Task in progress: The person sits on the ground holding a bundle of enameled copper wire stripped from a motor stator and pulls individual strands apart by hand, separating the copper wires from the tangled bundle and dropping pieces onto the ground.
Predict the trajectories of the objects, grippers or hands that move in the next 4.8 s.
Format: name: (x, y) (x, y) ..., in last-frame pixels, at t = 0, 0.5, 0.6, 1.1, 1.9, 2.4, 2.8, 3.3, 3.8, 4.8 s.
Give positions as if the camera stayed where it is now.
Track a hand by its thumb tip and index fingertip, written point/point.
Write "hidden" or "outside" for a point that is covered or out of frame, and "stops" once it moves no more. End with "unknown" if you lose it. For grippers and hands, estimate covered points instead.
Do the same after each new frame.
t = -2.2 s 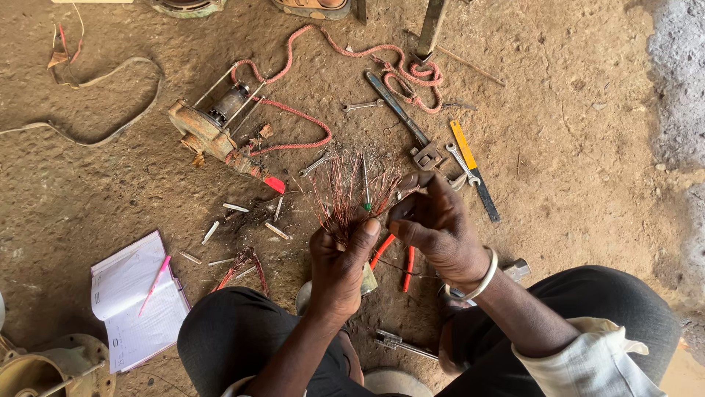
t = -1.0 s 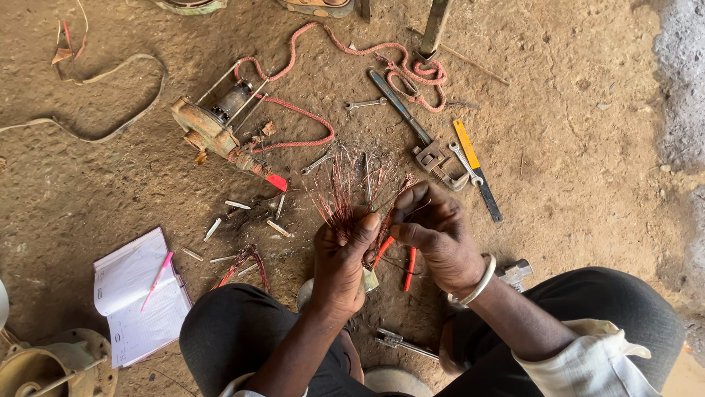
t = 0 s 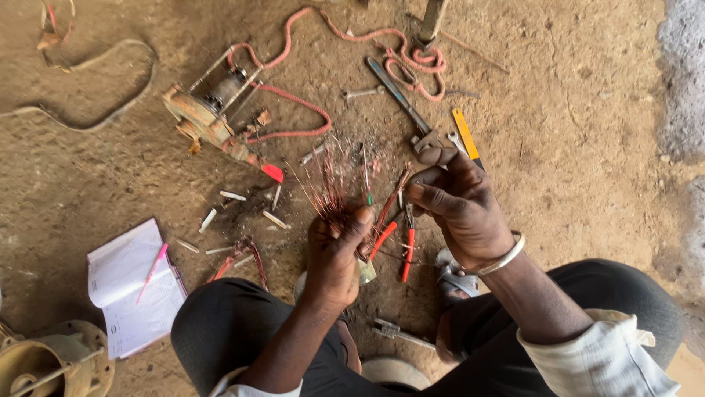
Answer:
bundle of copper wire: (344, 203) (349, 210) (349, 209) (345, 209) (352, 204) (344, 198) (354, 204) (347, 200) (357, 202) (359, 205)
left hand: (367, 217)/(366, 215) (359, 212)/(359, 212) (360, 212)/(359, 214) (365, 214)/(362, 214) (377, 215)/(379, 212) (369, 210)/(368, 204) (379, 220)/(376, 211) (372, 214)/(370, 205) (379, 220)/(377, 211) (384, 220)/(381, 213)
right hand: (417, 188)/(423, 158) (409, 204)/(413, 175) (414, 203)/(418, 176) (412, 198)/(407, 190) (413, 201)/(412, 188) (409, 211)/(406, 212) (417, 183)/(419, 178) (399, 220)/(405, 212) (428, 182)/(426, 180) (417, 181)/(409, 185)

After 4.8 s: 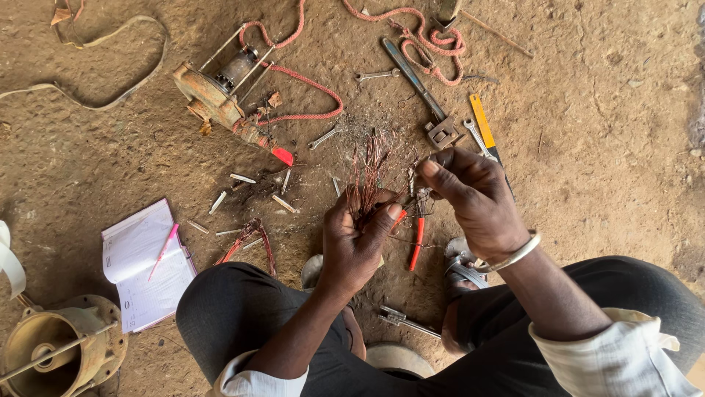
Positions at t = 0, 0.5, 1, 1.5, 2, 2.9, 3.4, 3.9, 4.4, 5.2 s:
bundle of copper wire: (369, 192) (368, 193) (353, 185) (367, 191) (386, 196) (358, 188) (359, 188) (360, 188) (353, 185) (384, 197)
left hand: (394, 208)/(391, 201) (392, 210)/(391, 203) (373, 200)/(373, 193) (391, 207)/(390, 204) (398, 214)/(388, 211) (381, 203)/(380, 196) (381, 203)/(381, 197) (384, 202)/(384, 196) (370, 202)/(370, 194) (391, 209)/(394, 209)
right hand: (430, 170)/(421, 173) (424, 174)/(425, 188) (394, 210)/(396, 211) (422, 185)/(439, 158) (413, 196)/(443, 152) (406, 204)/(408, 185) (409, 207)/(409, 189) (411, 205)/(412, 195) (400, 214)/(403, 210) (424, 193)/(424, 152)

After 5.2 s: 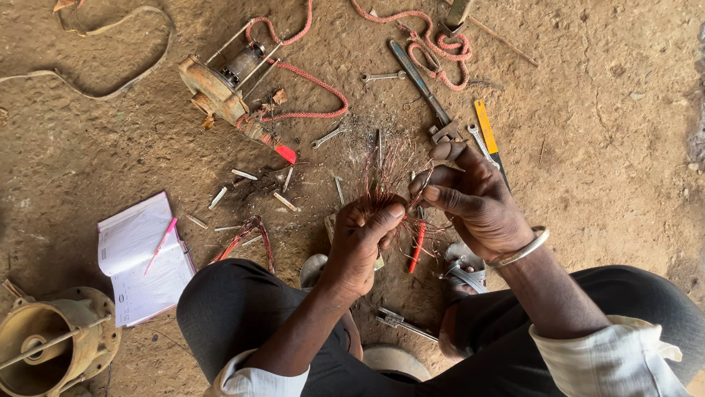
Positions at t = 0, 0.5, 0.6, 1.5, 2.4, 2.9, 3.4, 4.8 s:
bundle of copper wire: (391, 198) (399, 215) (395, 204) (391, 197) (386, 191) (388, 192) (382, 192) (390, 188)
right hand: (433, 196)/(433, 155) (431, 197)/(430, 160) (430, 199)/(436, 164) (419, 214)/(436, 148) (423, 207)/(439, 160) (428, 201)/(439, 156) (421, 206)/(430, 153) (427, 198)/(438, 158)

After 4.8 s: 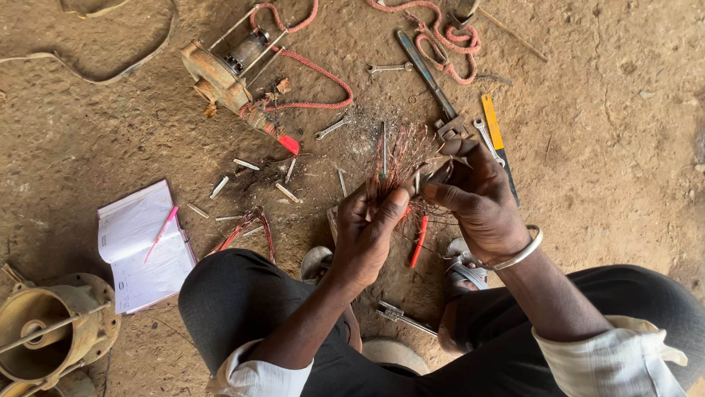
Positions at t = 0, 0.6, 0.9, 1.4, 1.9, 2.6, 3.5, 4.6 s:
bundle of copper wire: (397, 182) (397, 178) (393, 175) (400, 180) (390, 174) (394, 177) (409, 189) (407, 186)
left hand: (401, 195)/(410, 193) (399, 194)/(407, 188) (389, 189)/(396, 184) (397, 195)/(404, 191) (389, 188)/(396, 180) (392, 193)/(397, 182) (405, 201)/(411, 193) (398, 201)/(403, 189)
right hand: (434, 192)/(446, 152) (430, 178)/(430, 170) (414, 208)/(418, 195) (448, 165)/(448, 168) (441, 186)/(443, 184) (431, 191)/(429, 193) (458, 164)/(455, 162) (465, 167)/(459, 166)

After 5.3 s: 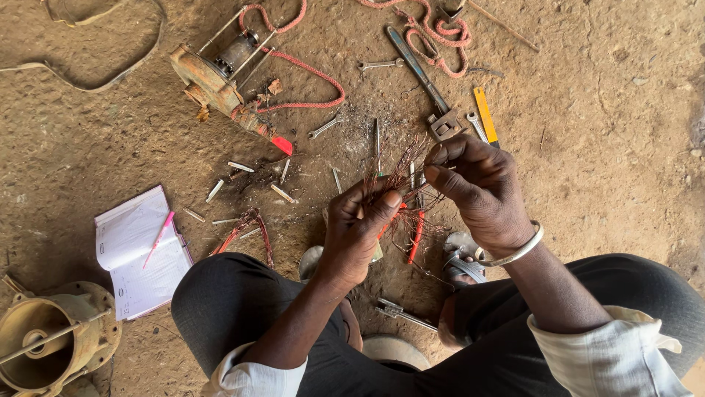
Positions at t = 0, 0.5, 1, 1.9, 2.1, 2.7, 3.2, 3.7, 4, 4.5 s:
bundle of copper wire: (401, 185) (401, 185) (403, 188) (385, 182) (386, 183) (394, 182) (397, 186) (391, 188) (385, 194) (390, 197)
left hand: (393, 198)/(399, 187) (397, 199)/(401, 188) (400, 203)/(405, 193) (378, 189)/(382, 194) (379, 189)/(384, 186) (384, 192)/(385, 189) (385, 195)/(389, 184) (375, 192)/(381, 180) (369, 188)/(373, 175) (373, 189)/(376, 175)
right hand: (432, 174)/(435, 165) (439, 177)/(436, 173) (430, 172)/(431, 175) (412, 190)/(411, 193) (413, 191)/(410, 187) (422, 190)/(415, 176) (419, 186)/(424, 169) (410, 190)/(429, 172) (397, 196)/(415, 179) (403, 194)/(415, 183)

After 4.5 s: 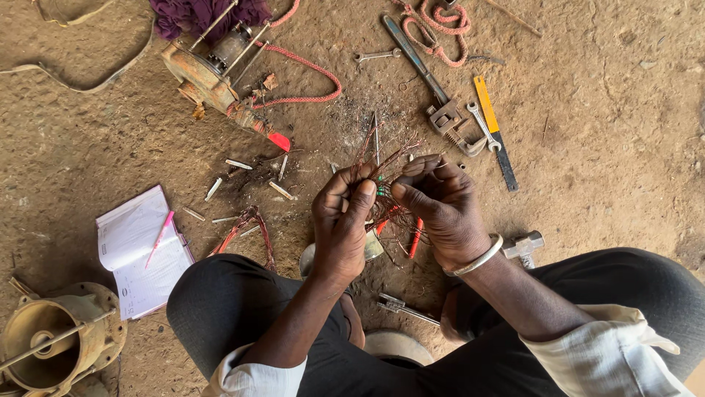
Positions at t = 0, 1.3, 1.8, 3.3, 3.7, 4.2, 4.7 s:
bundle of copper wire: (386, 194) (395, 191) (397, 190) stops
left hand: (369, 186)/(371, 171) (376, 190)/(381, 177) (378, 190)/(383, 178) (379, 189)/(388, 178) (380, 187)/(386, 177) (383, 189)/(389, 179) (391, 194)/(395, 189)
right hand: (399, 191)/(411, 179) (420, 179)/(420, 175) (427, 167)/(422, 175) (420, 184)/(434, 144) (416, 180)/(430, 140) (415, 180)/(430, 146) (402, 190)/(428, 152)

